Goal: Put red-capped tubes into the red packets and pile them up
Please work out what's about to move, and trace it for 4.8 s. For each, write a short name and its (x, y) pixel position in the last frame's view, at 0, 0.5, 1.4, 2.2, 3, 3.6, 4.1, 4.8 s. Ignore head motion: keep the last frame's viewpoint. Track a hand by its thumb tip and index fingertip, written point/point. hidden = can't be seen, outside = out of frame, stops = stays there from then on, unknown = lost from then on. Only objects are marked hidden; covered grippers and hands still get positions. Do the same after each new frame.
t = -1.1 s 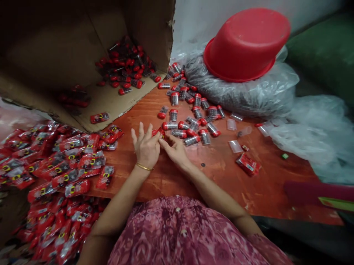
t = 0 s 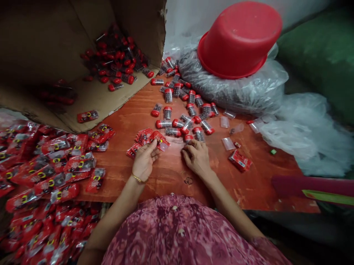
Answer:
red-capped clear tube: (189, 140) (193, 145) (178, 157) (175, 149) (169, 146) (155, 146) hidden hidden
red-capped clear tube: (186, 130) (186, 130) (186, 130) (186, 130) (186, 130) (186, 130) (185, 140) (185, 142)
red-capped clear tube: (199, 135) (199, 135) (199, 135) (199, 135) (199, 135) (199, 135) (200, 140) (203, 146)
red printed packet: (159, 141) (162, 142) (165, 143) (162, 140) (158, 139) (152, 142) hidden hidden
left hand: (158, 139)/(157, 143) (161, 142)/(159, 145) (164, 142)/(163, 144) (172, 145)/(168, 143) (167, 141)/(168, 141) (159, 144)/(161, 148) (117, 136)/(120, 133) (154, 140)/(156, 136)
right hand: (184, 149)/(184, 148) (194, 152)/(192, 146) (187, 165)/(180, 156) (180, 156)/(177, 146) (174, 153)/(173, 141) (161, 148)/(167, 150) (184, 144)/(188, 137) unknown

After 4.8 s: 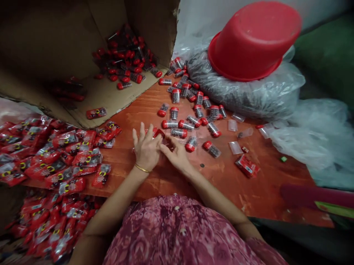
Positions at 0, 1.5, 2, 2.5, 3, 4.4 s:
red-capped clear tube: (191, 144) (185, 153) (185, 161) (182, 154) (173, 147) hidden
red-capped clear tube: (211, 149) (211, 149) (211, 149) (211, 149) (211, 149) (200, 146)
red printed packet: (159, 134) (167, 142) (170, 144) (170, 144) (162, 141) hidden
left hand: (160, 139)/(162, 135) (167, 143)/(165, 147) (169, 142)/(168, 149) (176, 146)/(175, 145) (173, 144)/(173, 144) (84, 139)/(108, 132)

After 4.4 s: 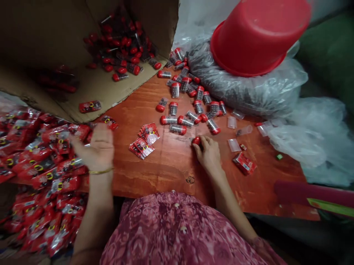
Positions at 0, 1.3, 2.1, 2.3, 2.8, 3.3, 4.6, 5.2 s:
red-capped clear tube: (199, 143) (195, 143) (191, 153) (185, 156) (184, 157) (183, 156) (178, 154) (181, 152)
red printed packet: (151, 132) (166, 139) (168, 138) (171, 141) (171, 142) (173, 145) (175, 141) (165, 133)
left hand: (75, 135)/(102, 127) (171, 141)/(170, 145) (171, 137)/(166, 142) (173, 139)/(170, 145) (173, 139)/(172, 146) unknown
right hand: (195, 143)/(199, 137) (173, 141)/(176, 152) (196, 153)/(188, 150) (192, 156)/(183, 156) (190, 157)/(182, 158) (189, 154)/(182, 155) (184, 157)/(177, 152) (185, 152)/(180, 151)

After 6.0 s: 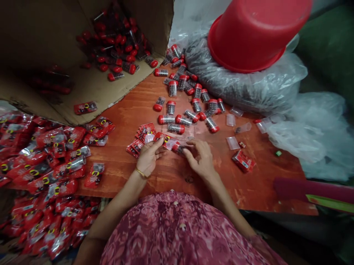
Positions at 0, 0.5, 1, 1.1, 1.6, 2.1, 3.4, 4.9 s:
red-capped clear tube: (180, 149) (182, 149) (187, 152) (185, 155) (181, 152) (175, 147) hidden hidden
red printed packet: (165, 141) (164, 143) (162, 142) (164, 143) (168, 144) (164, 138) (101, 148) hidden
left hand: (166, 138)/(163, 141) (165, 139)/(162, 142) (162, 139)/(161, 142) (165, 140)/(163, 144) (168, 144)/(168, 144) (172, 145)/(171, 145) (110, 145)/(116, 147) (88, 156)/(88, 150)
right hand: (185, 149)/(185, 146) (188, 155)/(188, 151) (191, 155)/(188, 154) (190, 158)/(189, 158) (184, 155)/(183, 153) (178, 153)/(175, 150) (164, 149)/(164, 153) (176, 132)/(176, 126)

